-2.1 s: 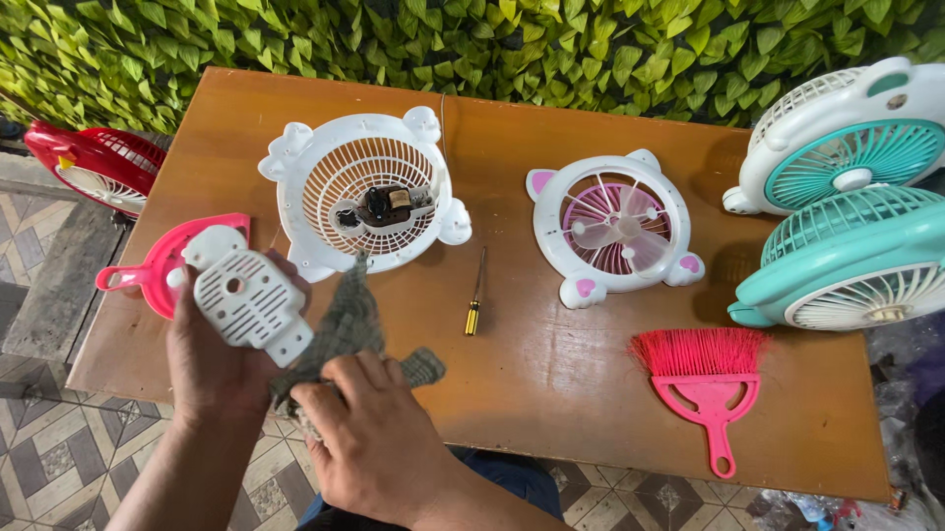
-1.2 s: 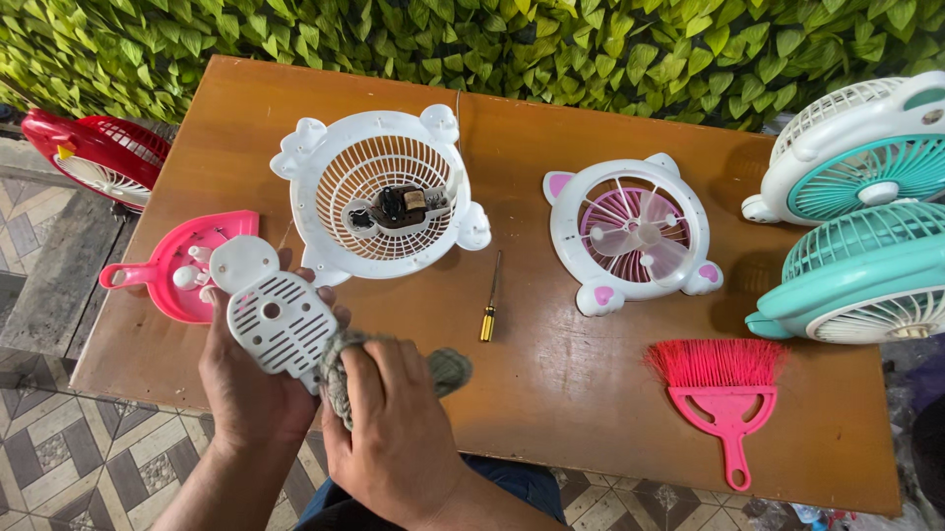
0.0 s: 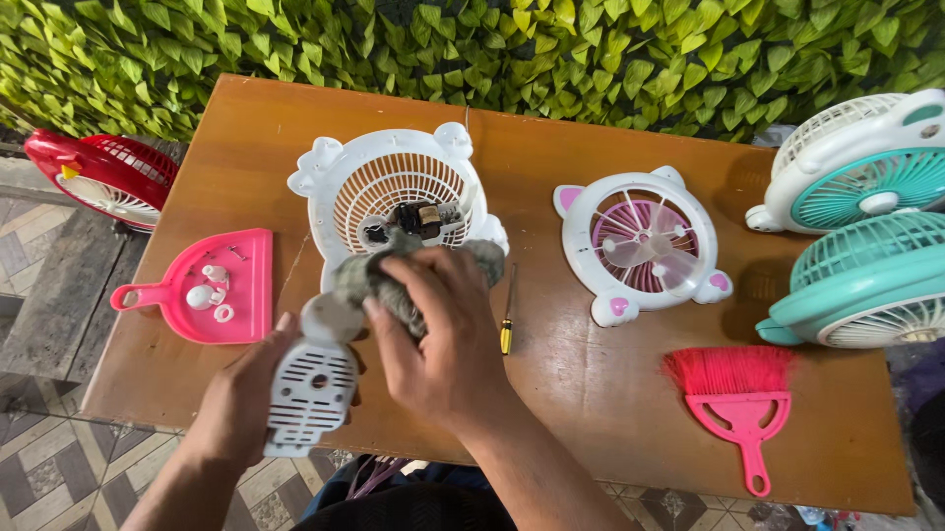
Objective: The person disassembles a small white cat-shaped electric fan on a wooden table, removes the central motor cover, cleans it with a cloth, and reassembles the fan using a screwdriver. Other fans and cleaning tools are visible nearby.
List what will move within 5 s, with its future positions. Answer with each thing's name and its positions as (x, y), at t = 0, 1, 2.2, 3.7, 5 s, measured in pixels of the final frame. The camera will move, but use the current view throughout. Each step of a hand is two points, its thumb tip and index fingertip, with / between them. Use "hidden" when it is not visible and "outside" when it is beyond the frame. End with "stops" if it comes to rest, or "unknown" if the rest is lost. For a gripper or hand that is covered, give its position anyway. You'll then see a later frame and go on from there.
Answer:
white slotted motor cover: (313, 383) (279, 343) (311, 385) (346, 321) (372, 386)
gray-green checked cloth: (387, 280) (339, 393) (344, 311) (369, 347) (434, 378)
left hand: (285, 327)/(346, 360) (238, 325)/(274, 290) (286, 323)/(316, 322) (302, 302)/(337, 309) (359, 350)/(386, 343)
right hand: (371, 312)/(383, 273) (333, 392)/(344, 372) (348, 338)/(331, 302) (362, 361)/(368, 318) (389, 326)/(386, 306)

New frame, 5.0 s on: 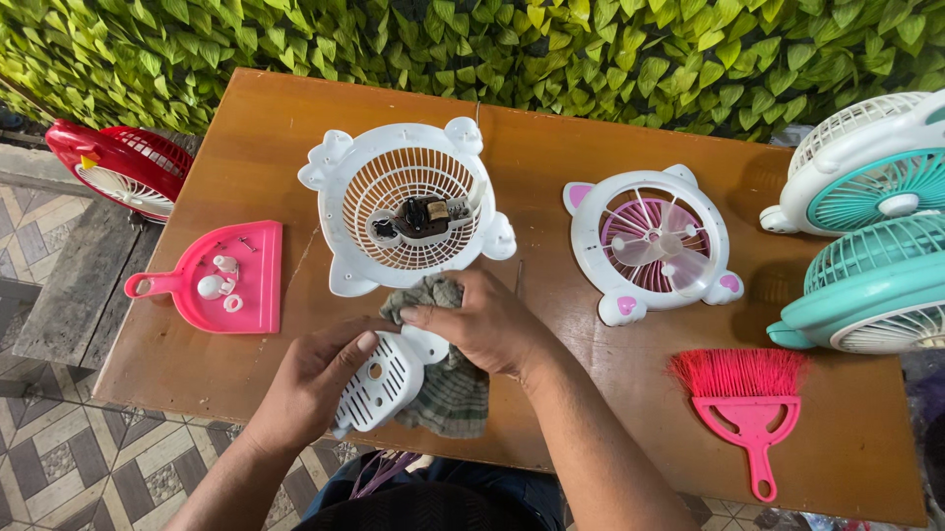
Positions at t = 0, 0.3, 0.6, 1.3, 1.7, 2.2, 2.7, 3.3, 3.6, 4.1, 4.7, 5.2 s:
white slotted motor cover: (382, 375) (387, 379) (372, 351) (345, 377) (381, 366) (381, 367) (416, 368) (511, 241) (444, 179) (413, 197) (407, 210) (405, 210)
gray-green checked cloth: (443, 369) (450, 329) (436, 317) (626, 367) (639, 369) stops
yellow-handled screwdriver: (520, 277) (520, 277) (520, 277) (520, 277) (520, 277) (548, 330) (544, 341) stops
left hand: (370, 338)/(397, 333) (371, 339)/(399, 339) (352, 315)/(376, 320) (325, 355)/(350, 340) (363, 376)/(371, 358) (371, 379)/(376, 367) (402, 388)/(410, 372) (317, 375)/(324, 357) (356, 349)/(343, 313) stops
right hand: (401, 314)/(398, 295) (418, 314)/(443, 315) (407, 313)/(431, 301) (554, 390)/(599, 345) (434, 402)/(466, 377) (535, 372)/(548, 343) (433, 412)/(455, 344) (523, 284)/(537, 213) (464, 214)/(458, 145) (448, 220)/(423, 166) (446, 222)/(415, 180) (444, 226)/(415, 179)

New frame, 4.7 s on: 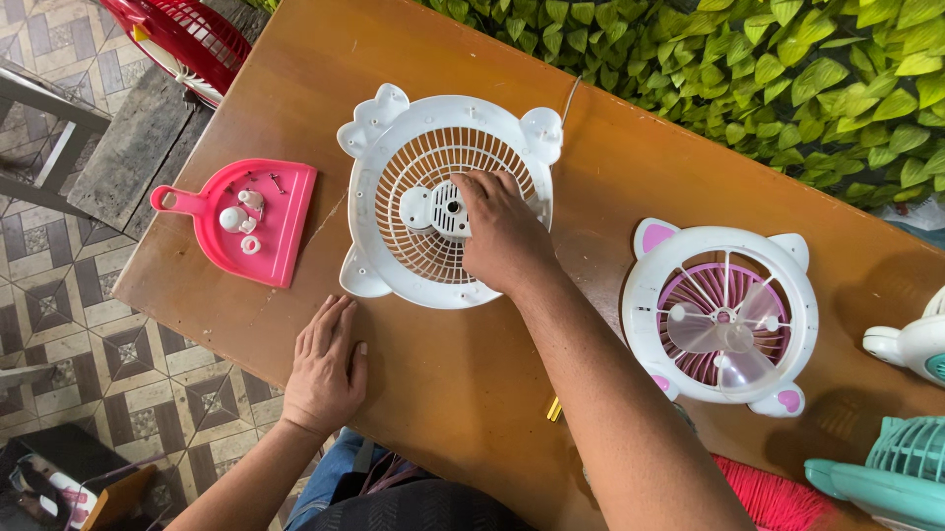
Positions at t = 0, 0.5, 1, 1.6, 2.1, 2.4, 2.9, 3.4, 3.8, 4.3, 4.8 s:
white slotted motor cover: (444, 209) (442, 210) (450, 209) (480, 214) (481, 215) (480, 212) (480, 213) (485, 231) (481, 231) stops
white fan rear housing with motor: (449, 202) (449, 202) (449, 202) (449, 202) (449, 202) (449, 202) (444, 203) (446, 232) stops
left hand: (359, 350)/(348, 303) (358, 349)/(347, 302) (358, 347)/(348, 301) (471, 262)/(465, 169) (477, 249)/(480, 178) (478, 248)/(473, 178) (476, 250)/(479, 182) (484, 267)/(465, 193) (483, 273)/(466, 198) (475, 270)/(460, 200) (473, 273)/(457, 202)
right hand: (487, 234)/(462, 175) (481, 239)/(463, 173) (477, 221)/(480, 143) (545, 412)/(557, 392) (531, 419)/(538, 394) stops

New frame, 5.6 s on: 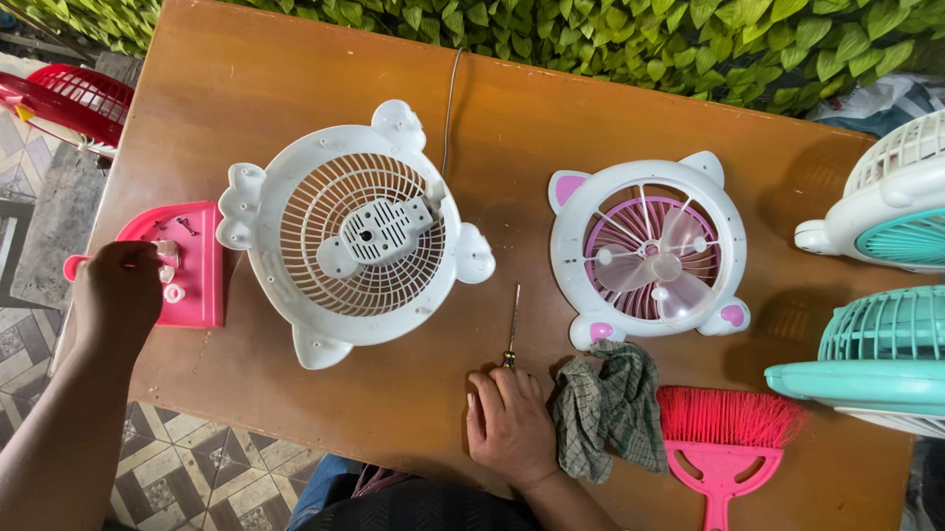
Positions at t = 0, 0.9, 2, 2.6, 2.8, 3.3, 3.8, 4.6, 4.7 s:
small metal screw: hidden hidden (288, 333) (368, 230) (372, 229) hidden hidden hidden hidden
left hand: (146, 252)/(149, 254) (193, 240)/(188, 240) (262, 327)/(280, 346) (130, 310)/(154, 310) (131, 305)/(156, 306) (101, 247)/(109, 240) (133, 243)/(131, 244) (154, 258)/(145, 262) (161, 281)/(155, 280)
right hand: (472, 401)/(474, 376) (423, 387)/(422, 364) (293, 341)/(291, 333) (369, 227)/(381, 230) (370, 231)/(383, 231) (394, 270)/(402, 260) (398, 410)/(402, 400) (398, 407)/(401, 396) (394, 393)/(400, 379)

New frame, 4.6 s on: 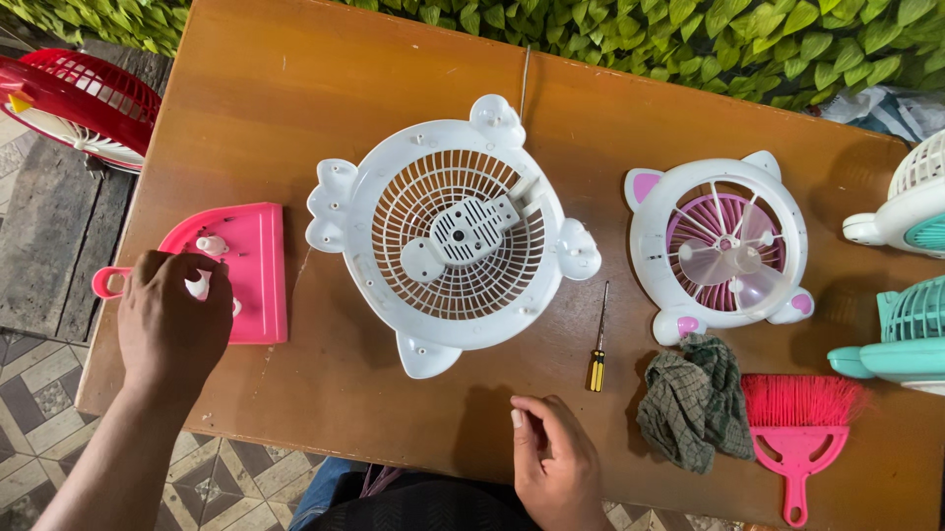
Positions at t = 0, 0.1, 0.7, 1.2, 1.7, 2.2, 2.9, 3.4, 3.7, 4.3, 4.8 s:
small metal screw: hidden hidden (471, 306) (458, 197) (452, 199) (456, 196) (496, 199) (584, 326) (574, 379) (566, 387) (573, 388)
left hand: (222, 271)/(209, 275) (248, 295)/(239, 293) (448, 337)/(438, 310) (397, 314)/(409, 337) (401, 313)/(410, 335) (402, 317)/(409, 331) (463, 274)/(422, 191) (474, 269)/(429, 201) stops
right hand: (515, 413)/(516, 402) (528, 398)/(530, 383) (475, 308)/(470, 310) (458, 192)/(463, 198) (458, 197)/(463, 200) (460, 193)/(466, 198) (504, 205)/(506, 208) (595, 331)/(595, 324) (583, 382)/(586, 377) (571, 398)/(573, 387) (576, 398)/(580, 386)

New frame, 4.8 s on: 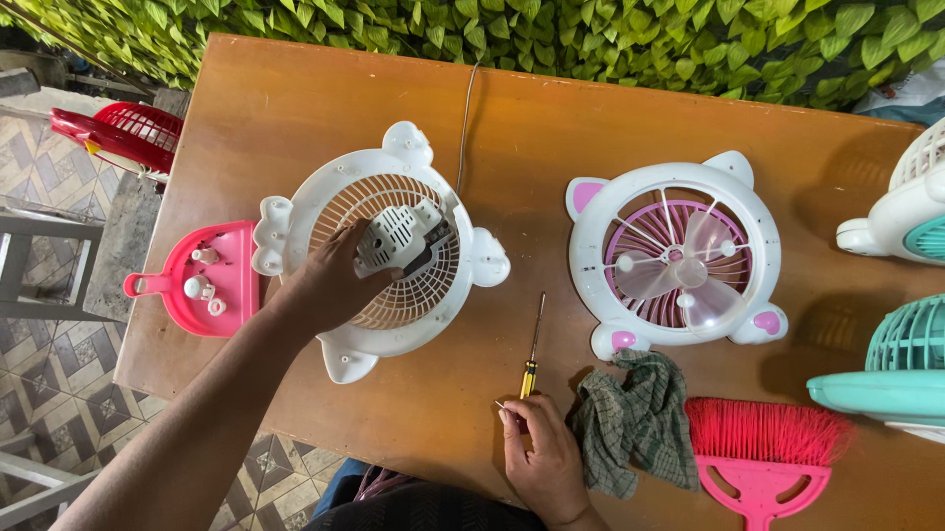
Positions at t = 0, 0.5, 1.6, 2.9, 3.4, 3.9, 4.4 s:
white slotted motor cover: (394, 237) (395, 237) (395, 236) (253, 265) (243, 322) (263, 328) (261, 331)
left hand: (397, 277)/(363, 217) (397, 277)/(365, 223) (399, 276)/(358, 214) (287, 311)/(234, 256) (268, 359)/(229, 318) (276, 354)/(266, 326) (276, 358)/(263, 330)
right hand: (503, 415)/(508, 403) (501, 414)/(506, 402) (502, 414)/(507, 403) (414, 250)/(411, 251) (419, 257)/(421, 254) (416, 254)/(418, 252) (396, 247)/(411, 244)

